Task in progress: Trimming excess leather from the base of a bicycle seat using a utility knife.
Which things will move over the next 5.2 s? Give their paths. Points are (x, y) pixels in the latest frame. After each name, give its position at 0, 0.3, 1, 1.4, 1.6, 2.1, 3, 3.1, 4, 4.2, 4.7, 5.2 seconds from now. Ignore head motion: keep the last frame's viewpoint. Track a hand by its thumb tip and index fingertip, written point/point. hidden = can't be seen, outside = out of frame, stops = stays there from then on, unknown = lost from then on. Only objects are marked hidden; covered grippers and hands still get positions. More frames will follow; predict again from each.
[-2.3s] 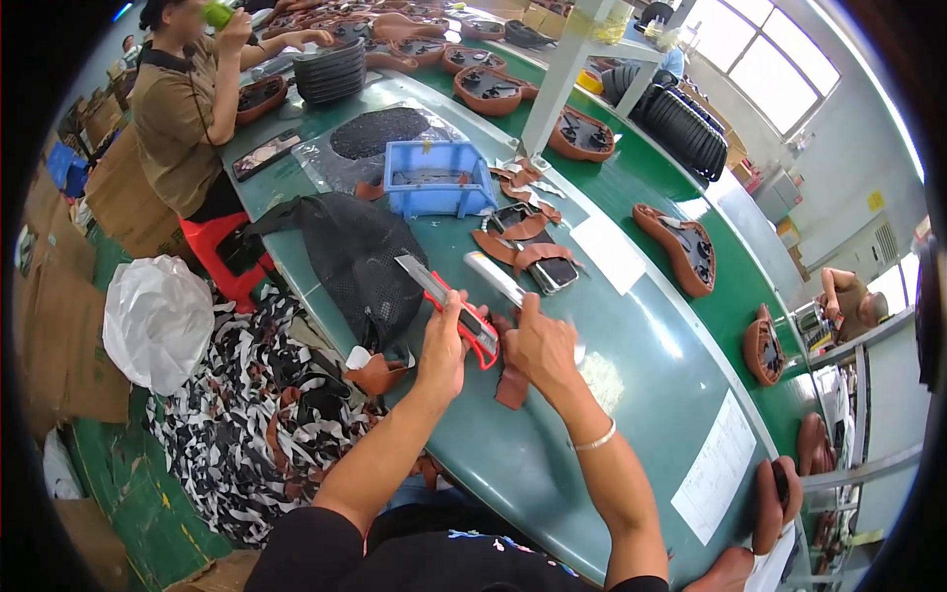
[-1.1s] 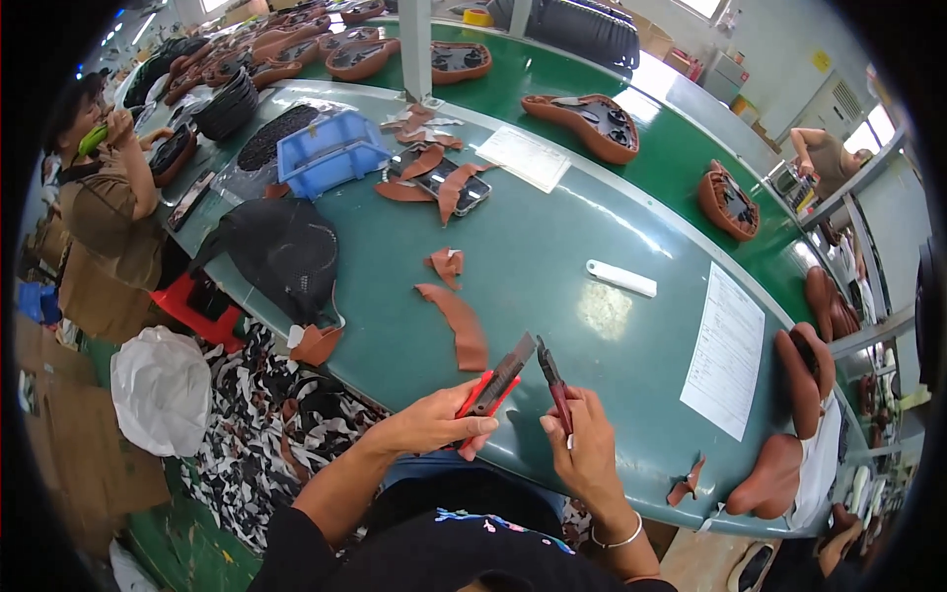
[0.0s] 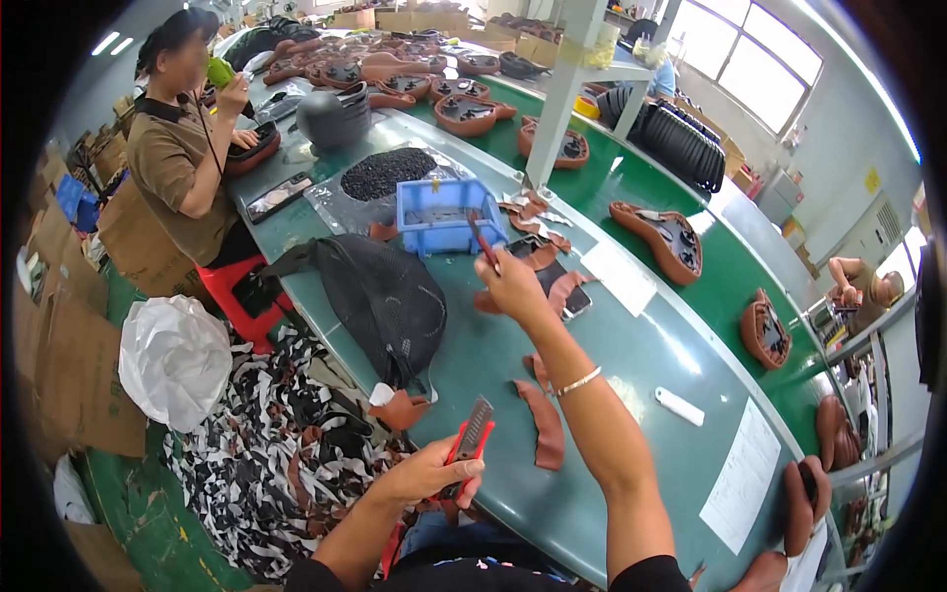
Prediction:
red utility knife: (469, 444) (475, 361) (752, 345) (730, 392) (643, 511) (668, 515) (711, 493) (691, 489) (625, 549) (653, 515) (663, 518) (650, 548)
white plastic blade case: (679, 406) (679, 406) (599, 309) (586, 254) (592, 250) stops
dark red handled pliers: (484, 243) (501, 321) stops
brown leather bicycle seat: (765, 330) (765, 330) (757, 318) (730, 347) (660, 440) (620, 474) (586, 497) (590, 502) (618, 502) (596, 487) (572, 527) (557, 539)
left hand: (486, 465)/(480, 470) (490, 361)/(504, 349) (627, 344)/(629, 320) (658, 349)/(649, 323) (657, 374)/(645, 378) (648, 420)/(634, 406) (555, 443)/(547, 402) (591, 469)/(605, 432) (657, 427)/(640, 450) (647, 475)/(642, 468) (614, 444)/(609, 461) (628, 504)/(606, 483)
right hand: (473, 274)/(485, 275) (521, 361)/(547, 323) (747, 340)/(749, 339) (725, 389)/(724, 382) (634, 526)/(644, 502) (655, 540)/(677, 505) (678, 503)/(704, 480) (668, 505)/(693, 481) (612, 573)/(641, 543) (644, 547)/(664, 520) (674, 535)/(675, 505) (646, 576)/(660, 540)

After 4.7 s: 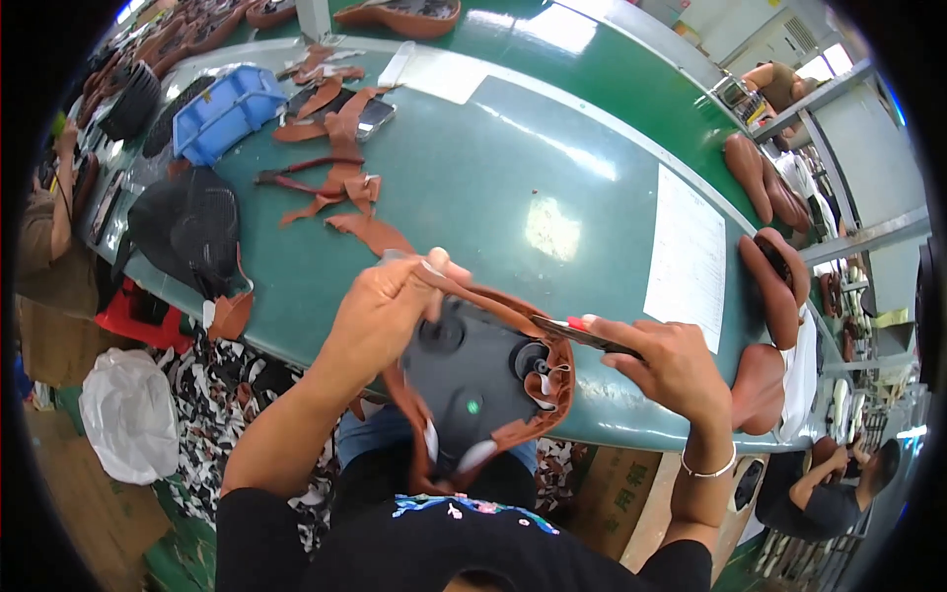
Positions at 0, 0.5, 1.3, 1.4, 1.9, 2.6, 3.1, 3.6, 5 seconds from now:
red utility knife: (587, 334) (586, 380) (693, 425) (735, 435) (757, 423) (627, 366) (578, 389) (599, 257) (561, 266)
brown leather bicycle seat: (473, 377) (468, 393) (477, 365) (516, 217) (591, 53) stops
brown leather bicycle seat: (758, 388) (758, 388) (758, 388) (758, 388) (757, 391) (485, 315) (492, 314) (445, 321) (481, 332)
left hand: (446, 250)/(466, 277) (512, 327)/(470, 306) (464, 266)/(450, 269) (478, 200)/(467, 219) (643, 391)/(652, 358) (504, 231)/(498, 230) (494, 241)/(480, 239) (399, 265)/(391, 247) (547, 300)/(511, 297)
right hand: (613, 355)/(595, 312) (596, 418)/(593, 366) (674, 424)/(692, 416) (716, 427)/(729, 424) (752, 418)/(753, 402) (617, 384)/(647, 347) (566, 428)/(597, 379) (580, 295)/(626, 252) (536, 303)/(569, 259)

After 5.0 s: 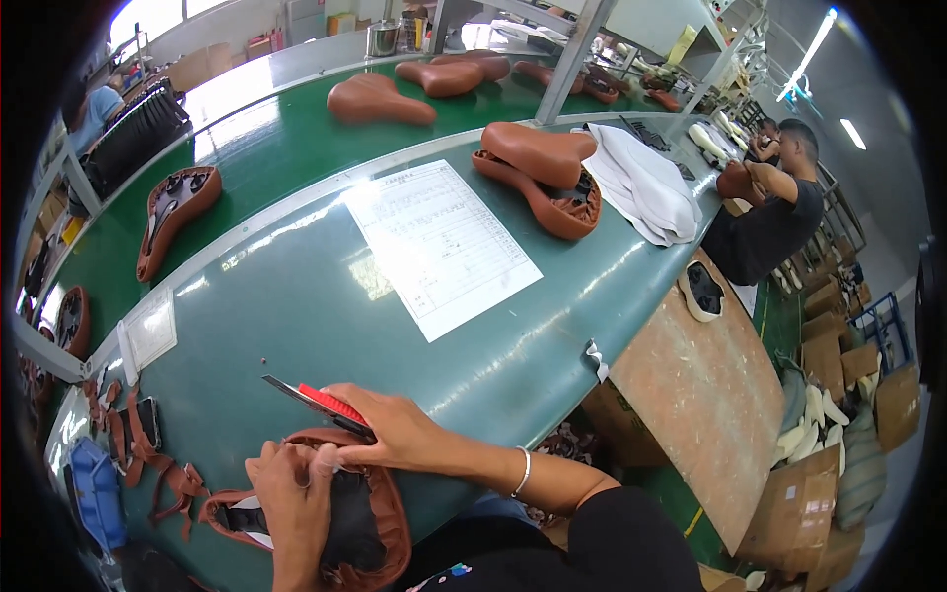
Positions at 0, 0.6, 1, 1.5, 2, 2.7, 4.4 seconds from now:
red utility knife: (323, 406) (322, 393) (320, 383) (323, 389) (322, 393) (378, 437) (449, 478)
brown leather bicycle seat: (326, 511) (323, 511) (315, 484) (313, 482) (315, 502) (333, 501) (389, 535)
left hand: (333, 450)/(315, 469) (315, 430)/(305, 452) (298, 423)/(289, 429) (306, 423)/(289, 423) (306, 443)/(291, 438) (330, 455)/(327, 462) (288, 494)/(281, 492)
right hand: (332, 455)/(326, 388) (331, 443)/(324, 382) (325, 423)/(322, 367) (322, 428)/(326, 368) (316, 434)/(325, 374) (425, 453)/(375, 426) (505, 494)/(450, 469)

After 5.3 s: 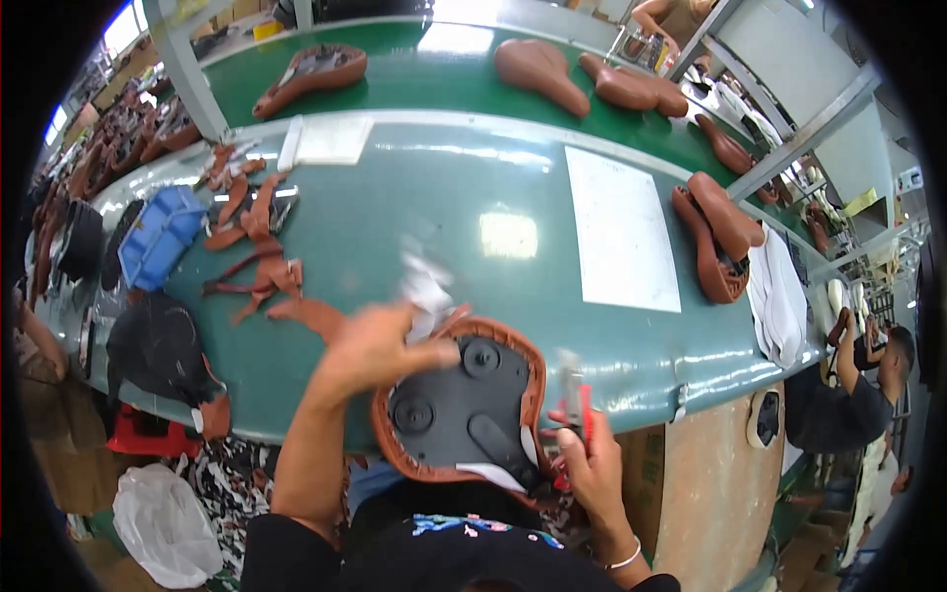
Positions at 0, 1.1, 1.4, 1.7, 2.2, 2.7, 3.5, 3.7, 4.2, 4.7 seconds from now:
red utility knife: (573, 414) (549, 129) (624, 237) (551, 306) (515, 356) (543, 266) (518, 353) (513, 396) (484, 301) (513, 300)
brown leather bicycle seat: (465, 407) (402, 60) stops
brown leather bicycle seat: (539, 71) (501, 101) (480, 179) (407, 324) (417, 342) (404, 367) (414, 382) (420, 392) (416, 392) (406, 342)
left hand: (439, 344)/(418, 318) (456, 206)/(445, 153) (481, 204)/(456, 149) (375, 245)/(381, 240) (383, 263)/(375, 259) (335, 339)/(303, 321) (416, 298)/(405, 305) (409, 305)/(396, 315) (409, 314)/(393, 321) (446, 311)/(443, 304)
right hand: (555, 433)/(565, 411) (524, 130)/(523, 129) (591, 263)/(605, 217) (555, 330)/(555, 285) (528, 413)/(522, 355) (525, 269)/(543, 236) (543, 384)/(507, 340) (522, 437)/(521, 378) (480, 350)/(482, 294) (506, 343)/(516, 285)

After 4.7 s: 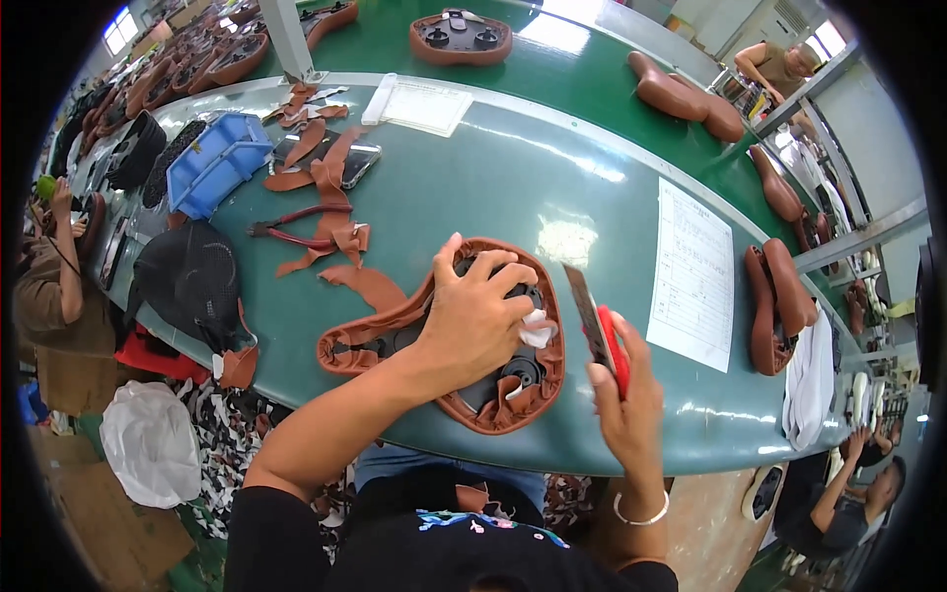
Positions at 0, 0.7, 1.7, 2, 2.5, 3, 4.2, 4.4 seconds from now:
red utility knife: (599, 333) (589, 377) (599, 469) (591, 458) (560, 462) (577, 426) (632, 82) (624, 92)
brown leather bicycle seat: (466, 337) (484, 434) (528, 455) (496, 468) (489, 434) (489, 432) (492, 43) (492, 43)
brown leather bicycle seat: (667, 89) (667, 89) (667, 89) (667, 89) (667, 89) (667, 89) (609, 55) (600, 66)
left hand: (525, 323)/(523, 314) (404, 321)/(416, 347) (576, 299)/(570, 268) (564, 439)/(556, 392) (484, 291)/(497, 312) (468, 307)/(465, 335) (520, 261)/(508, 275) (515, 254)/(501, 270)
right hand: (581, 374)/(606, 319) (602, 403)/(571, 361) (578, 502)/(614, 459) (587, 490)/(607, 444) (554, 503)/(576, 459) (578, 466)/(577, 416) (621, 69)/(631, 68) (613, 83)/(622, 81)

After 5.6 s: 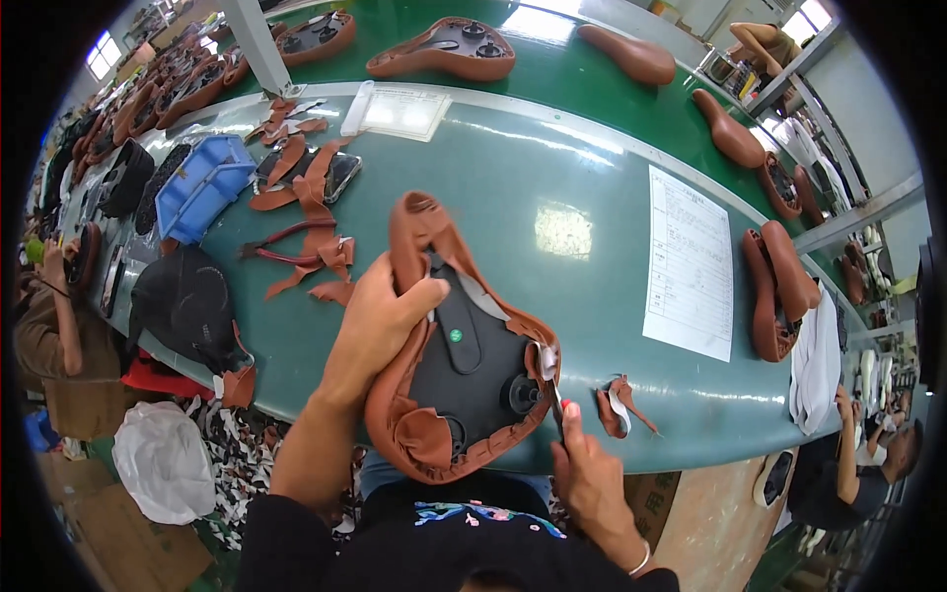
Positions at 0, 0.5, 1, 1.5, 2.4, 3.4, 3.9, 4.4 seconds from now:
red utility knife: (561, 414) (638, 303) (561, 381) (622, 390) (513, 454) (636, 109) (581, 62) (536, 377)
brown leather bicycle seat: (456, 363) (447, 392) (446, 392) (421, 327) (426, 379) (412, 17) (455, 18) (455, 18)
brown leather bicycle seat: (635, 56) (635, 56) (635, 56) (635, 56) (635, 56) (635, 56) (557, 37) (476, 250)
left hand: (445, 288)/(428, 277) (360, 342)/(312, 315) (516, 349)/(503, 359) (395, 311)/(395, 277) (456, 456)/(387, 387) (506, 279)/(510, 262) (498, 232)/(490, 238) (455, 193)/(464, 195)
right hand: (553, 455)/(572, 402) (601, 327)/(634, 286) (573, 413)/(579, 360) (604, 412)/(635, 366) (507, 484)/(527, 437) (622, 106)/(627, 103) (578, 55)/(587, 52) (559, 370)/(542, 347)

